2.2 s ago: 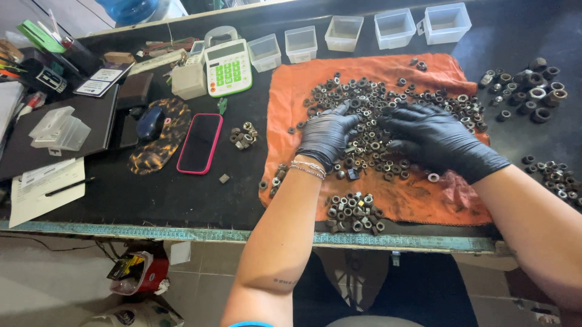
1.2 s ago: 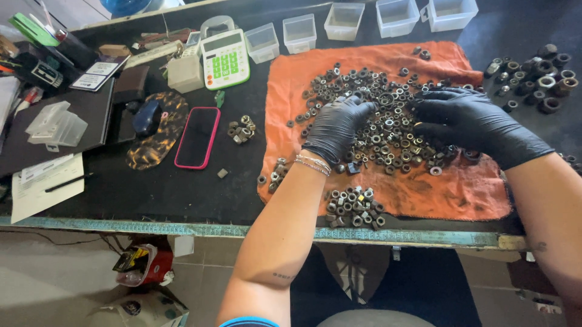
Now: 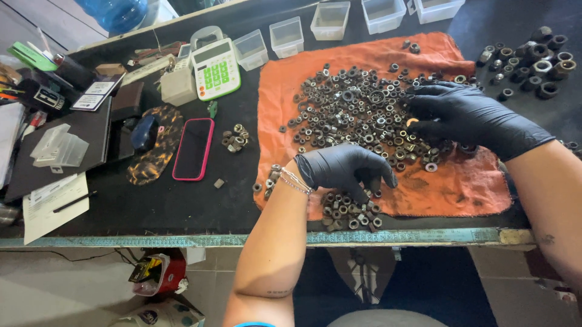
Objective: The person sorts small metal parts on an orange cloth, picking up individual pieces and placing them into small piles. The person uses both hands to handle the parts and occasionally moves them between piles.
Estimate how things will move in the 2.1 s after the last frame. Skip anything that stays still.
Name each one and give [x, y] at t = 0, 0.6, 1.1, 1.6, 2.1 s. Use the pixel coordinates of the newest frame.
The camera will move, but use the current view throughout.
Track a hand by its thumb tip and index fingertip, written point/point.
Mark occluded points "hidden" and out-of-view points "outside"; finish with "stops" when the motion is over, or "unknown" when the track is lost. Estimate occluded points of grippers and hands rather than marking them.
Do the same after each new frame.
left hand: [367, 206]/[392, 186] [363, 186]/[397, 173] [375, 190]/[405, 181] [373, 190]/[399, 193] [370, 168]/[387, 167]

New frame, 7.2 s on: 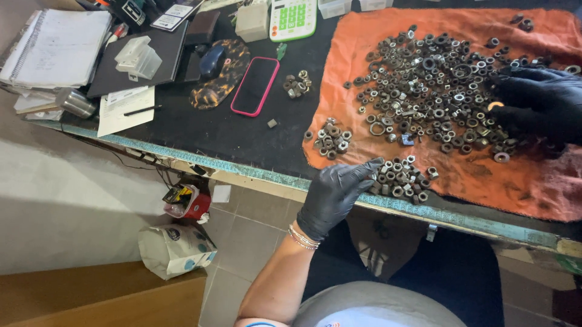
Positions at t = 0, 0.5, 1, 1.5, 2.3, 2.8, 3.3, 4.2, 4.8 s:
dark flat washer: hidden hidden hidden hidden hidden hidden hidden [461, 59] [440, 62]
left hand: [372, 180]/[377, 167] [373, 188]/[386, 175] [367, 164]/[380, 149] [442, 97]/[441, 56] [407, 93]/[422, 68] [424, 80]/[428, 81] [443, 58]/[444, 53] [450, 66]/[456, 62] [458, 43]/[473, 54]

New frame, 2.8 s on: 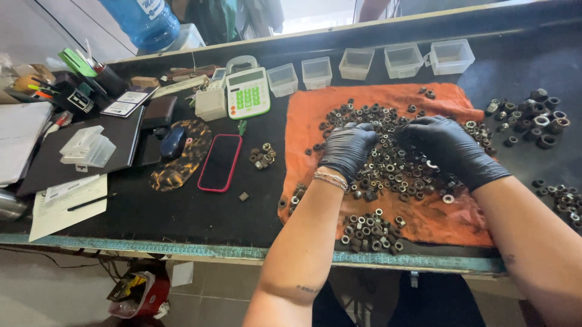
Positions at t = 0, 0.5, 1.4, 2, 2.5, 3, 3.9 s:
dark flat washer: hidden hidden [397, 128] [382, 130] [370, 133] [340, 133] [294, 133]
left hand: [372, 143]/[375, 144] [383, 126]/[382, 122] [389, 132]/[392, 128] [392, 116]/[404, 122] [374, 114]/[384, 113] [299, 111]/[301, 109] [346, 113]/[353, 109]
right hand: [399, 146]/[397, 135] [408, 137]/[408, 130] [405, 133]/[400, 131] [393, 141]/[392, 136] [405, 133]/[404, 131] [404, 143]/[407, 139] [404, 148]/[406, 141]

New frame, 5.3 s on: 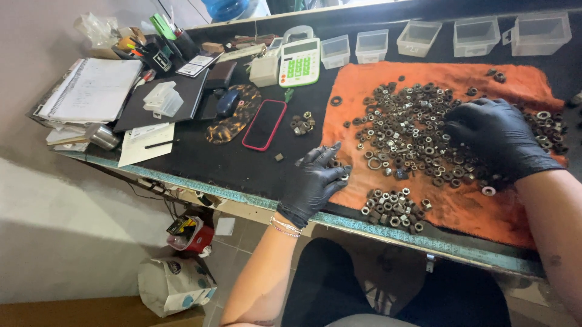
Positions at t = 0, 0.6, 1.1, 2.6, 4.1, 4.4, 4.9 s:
left hand: [344, 183]/[348, 172] [354, 176]/[355, 155] [425, 156]/[405, 124] [365, 128]/[375, 124] [401, 133]/[400, 123] [393, 139]/[400, 138] [376, 135]/[384, 122]
right hand: [450, 129]/[450, 123] [446, 129]/[447, 116] [438, 144]/[435, 107] [440, 141]/[431, 120] [441, 133]/[437, 117] [440, 152]/[437, 149] [452, 137]/[446, 119]

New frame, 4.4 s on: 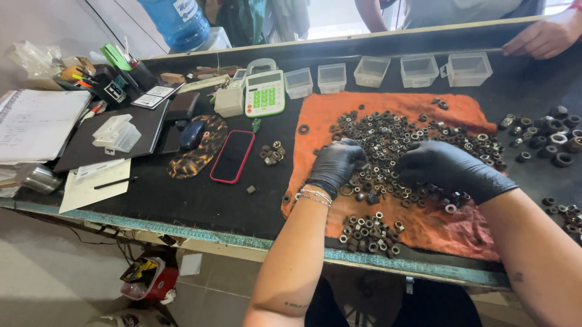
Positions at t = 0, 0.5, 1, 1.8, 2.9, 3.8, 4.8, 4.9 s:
handful of small metal nuts: hidden hidden hidden [458, 138] [412, 151] [408, 160] [370, 214] [369, 212]
left hand: [358, 165]/[364, 164] [341, 161]/[347, 149] [345, 161]/[359, 147] [348, 162]/[360, 156] [385, 152]/[384, 128] [397, 168]/[394, 127] [337, 120]/[336, 107] [337, 120]/[336, 106]
right hand: [401, 176]/[398, 173] [410, 161]/[402, 145] [404, 162]/[390, 153] [440, 135]/[431, 120] [389, 155]/[390, 143] [391, 161]/[393, 152] [368, 224]/[358, 217] [366, 223]/[357, 217]

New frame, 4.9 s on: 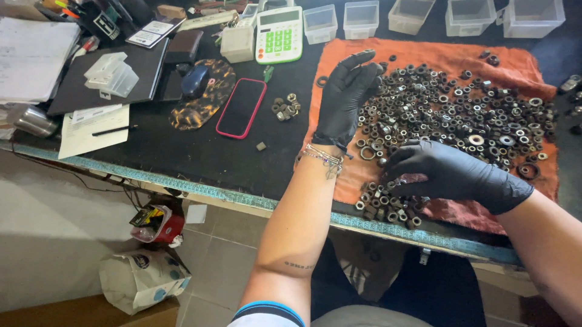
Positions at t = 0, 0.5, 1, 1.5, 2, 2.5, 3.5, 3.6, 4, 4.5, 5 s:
handful of small metal nuts: [397, 183] [408, 170] [419, 157] [430, 144] [440, 138] [437, 165] [420, 174] [427, 172] [520, 159] hidden hidden
left hand: [372, 72]/[371, 54] [377, 73]/[378, 57] [392, 87]/[389, 64] [377, 76]/[402, 74] [398, 76]/[436, 82] [377, 68]/[406, 73] [381, 71]/[396, 76] [380, 69]/[398, 78] [373, 73]/[390, 72] [395, 100]/[386, 76] [398, 127]/[400, 110]
right hand: [392, 194]/[381, 186] [396, 178]/[377, 178] [394, 182]/[375, 184] [412, 142]/[404, 133] [407, 133]/[407, 121] [420, 176]/[411, 173] [407, 192]/[394, 177] [407, 189]/[396, 175] [492, 161]/[490, 151] outside [462, 113]/[459, 98]

